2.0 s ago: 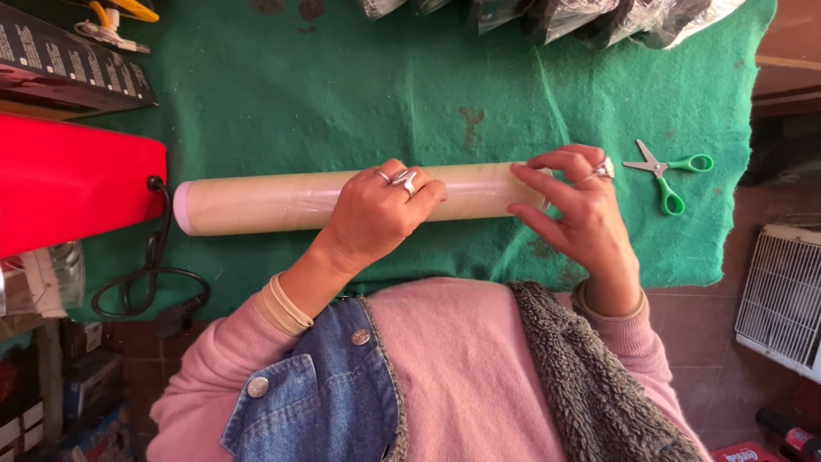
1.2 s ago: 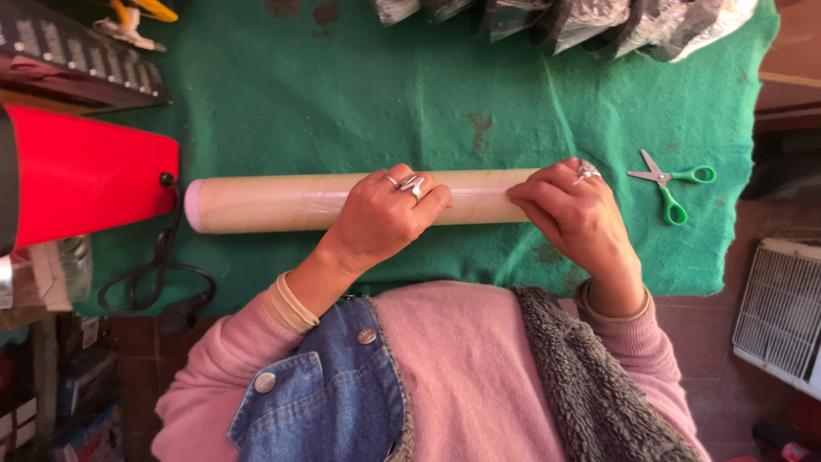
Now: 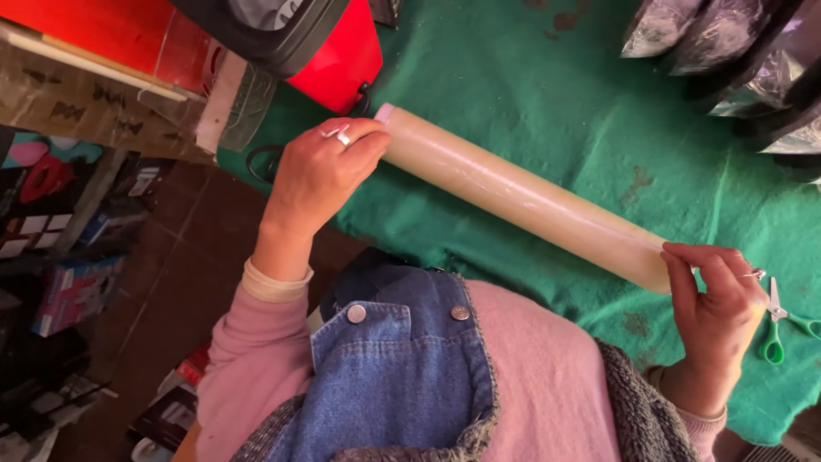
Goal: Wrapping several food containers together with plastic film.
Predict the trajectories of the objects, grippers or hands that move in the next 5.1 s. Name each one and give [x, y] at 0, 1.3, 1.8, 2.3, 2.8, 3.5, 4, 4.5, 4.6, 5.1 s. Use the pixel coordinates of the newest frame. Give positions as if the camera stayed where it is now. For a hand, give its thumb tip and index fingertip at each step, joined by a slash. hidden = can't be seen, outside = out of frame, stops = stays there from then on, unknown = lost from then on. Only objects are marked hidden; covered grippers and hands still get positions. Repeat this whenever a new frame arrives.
left hand: [380, 144]/[379, 138] [378, 125]/[371, 141] [379, 147]/[378, 141] [382, 142]/[378, 138] [382, 139]/[378, 136] [381, 139]/[384, 133] [381, 125]/[378, 142] [389, 133]/[385, 136] stops

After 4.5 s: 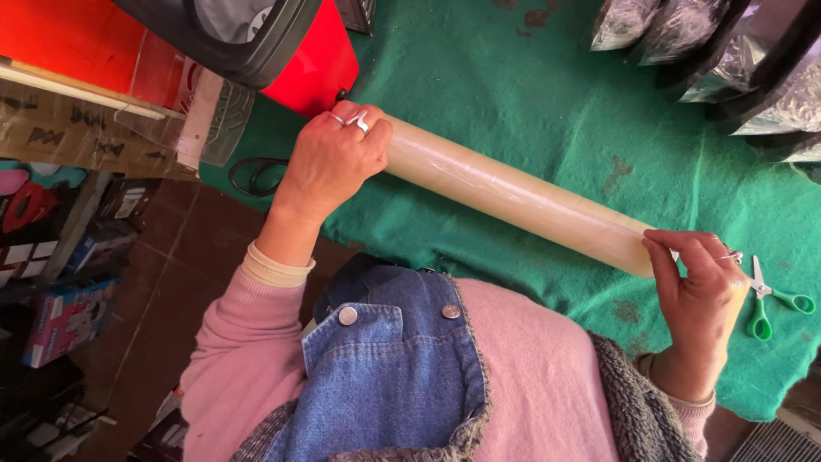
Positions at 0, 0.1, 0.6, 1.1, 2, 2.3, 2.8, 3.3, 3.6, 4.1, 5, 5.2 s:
roll of plastic film: [509, 195] [509, 195] [506, 200] [503, 199] [507, 203] [509, 214] [518, 257] [520, 214] [518, 212] [517, 215] [501, 207] [510, 210]
left hand: [374, 135]/[370, 138] [375, 134]/[369, 139] [373, 131]/[371, 130] [392, 158]/[404, 122] [391, 155]/[396, 151] [393, 168]/[401, 164] [436, 108]/[444, 103] [475, 30]/[474, 30] [464, 35]/[467, 34] [459, 38]/[463, 33] [455, 23]/[458, 19] [484, 43]/[484, 25]
right hand: [653, 241]/[656, 240] [652, 239]/[657, 240] [653, 242]/[655, 243] [652, 240]/[655, 241] [656, 257]/[660, 253] [668, 276]/[674, 268] [795, 276]/[808, 280] [719, 129]/[722, 123] [692, 136]/[697, 133] [741, 122]/[739, 134] [480, 158]/[463, 95] [480, 156]/[465, 96]

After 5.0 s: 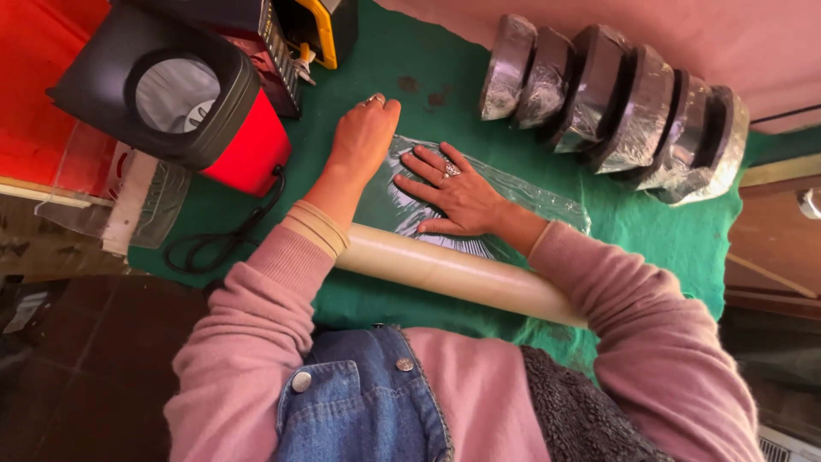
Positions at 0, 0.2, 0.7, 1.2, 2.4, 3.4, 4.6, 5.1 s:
roll of plastic film: [444, 272] [451, 278] [457, 280] [455, 278] [448, 307] stops
left hand: [383, 118]/[385, 115] [409, 140]/[407, 127] [447, 276]/[459, 250] [450, 276]/[457, 259] [456, 331]/[471, 300] [383, 127]/[373, 120] [469, 186]/[449, 127] [462, 204]/[449, 139]
right hand: [418, 234]/[397, 180] [418, 232]/[398, 181] [422, 231]/[401, 182] [421, 231]/[401, 180] [421, 220]/[402, 170] [422, 192]/[404, 143] [440, 181]/[429, 154] [542, 255]/[549, 212]

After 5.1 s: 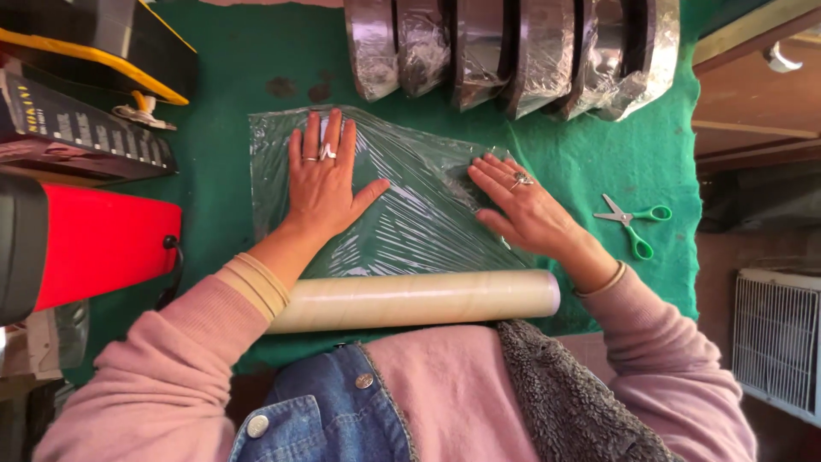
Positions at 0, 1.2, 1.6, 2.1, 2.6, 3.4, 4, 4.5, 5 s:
roll of plastic film: [405, 300] [405, 300] [405, 300] [405, 300] [405, 300] [405, 300] [405, 300] [405, 300] [399, 275]
left hand: [386, 186]/[347, 123] [370, 184]/[339, 121] [382, 204]/[368, 142] [374, 207]/[359, 135] [347, 162]/[309, 104] [348, 168]/[292, 100] [345, 164]/[288, 108] [336, 82]/[309, 44] [353, 109]/[318, 62]
right hand: [480, 213]/[472, 167] [506, 181]/[520, 131] [464, 200]/[462, 145] [461, 198]/[461, 136] [488, 169]/[480, 132] [536, 159]/[525, 138] [474, 132]/[466, 92] [652, 59]/[719, 12] [442, 281]/[416, 236]

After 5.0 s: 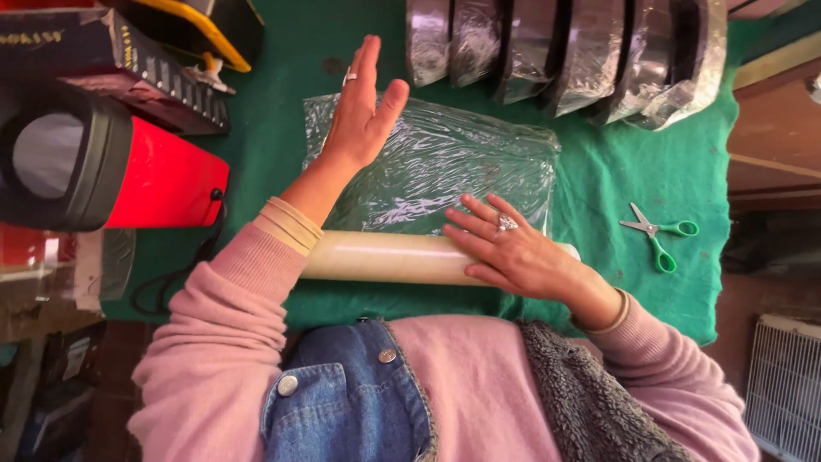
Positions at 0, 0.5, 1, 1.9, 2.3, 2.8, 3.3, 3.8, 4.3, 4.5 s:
roll of plastic film: [426, 259] [410, 249] [392, 264] [398, 285] [416, 281] [374, 279] [375, 291] [385, 288] [370, 266] [370, 266]
left hand: [400, 89]/[370, 39] [441, 272]/[432, 218] [431, 300]/[434, 240] [439, 323]/[446, 277] [456, 323]/[456, 266] [473, 323]/[463, 268] [465, 327]/[468, 277] [461, 327]/[479, 284] [453, 272]/[452, 255] [444, 264]/[453, 241]
right hand: [467, 273]/[447, 224] [421, 193]/[388, 138] [355, 185]/[322, 139] [341, 139]/[319, 80] [474, 159]/[450, 106] [486, 200]/[482, 138] [496, 207]/[491, 127] [502, 188]/[502, 110] [519, 143]/[525, 116] [537, 131]/[541, 122]

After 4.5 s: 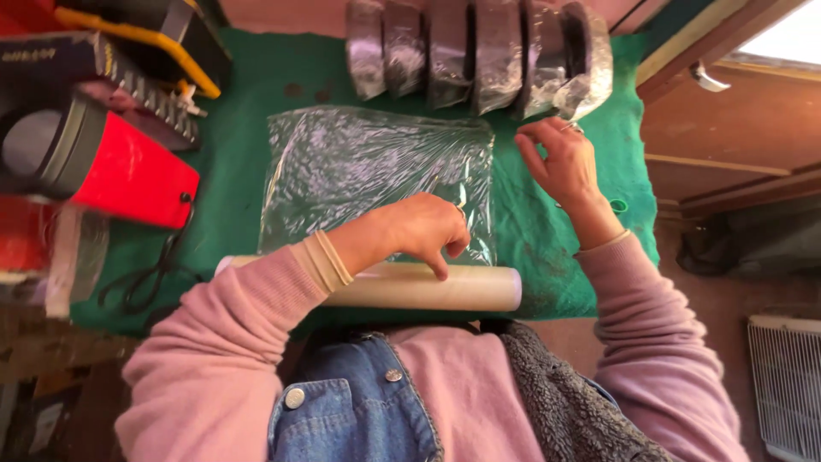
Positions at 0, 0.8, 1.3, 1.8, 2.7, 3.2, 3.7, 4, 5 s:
roll of plastic film: [369, 285] [368, 313] [376, 325] stops
bundle of film-wrapped metal containers: [477, 55] [477, 55] [481, 50] [477, 53] [476, 41] [435, 134] [392, 208] [380, 232] [369, 239]
left hand: [444, 276]/[449, 253] [458, 195]/[423, 171] outside outside/[372, 20] [321, 5]/[354, 12] [264, 106]/[276, 85] [239, 190]/[242, 171] [223, 229]/[236, 195] [328, 266]/[275, 208]
right hand: [516, 142]/[518, 134] [481, 318]/[481, 306] [561, 139]/[598, 88] [648, 48]/[611, 54] [613, 69]/[611, 52] [582, 178]/[595, 147] [529, 239]/[547, 205] [525, 261]/[546, 222] [508, 256]/[496, 239]

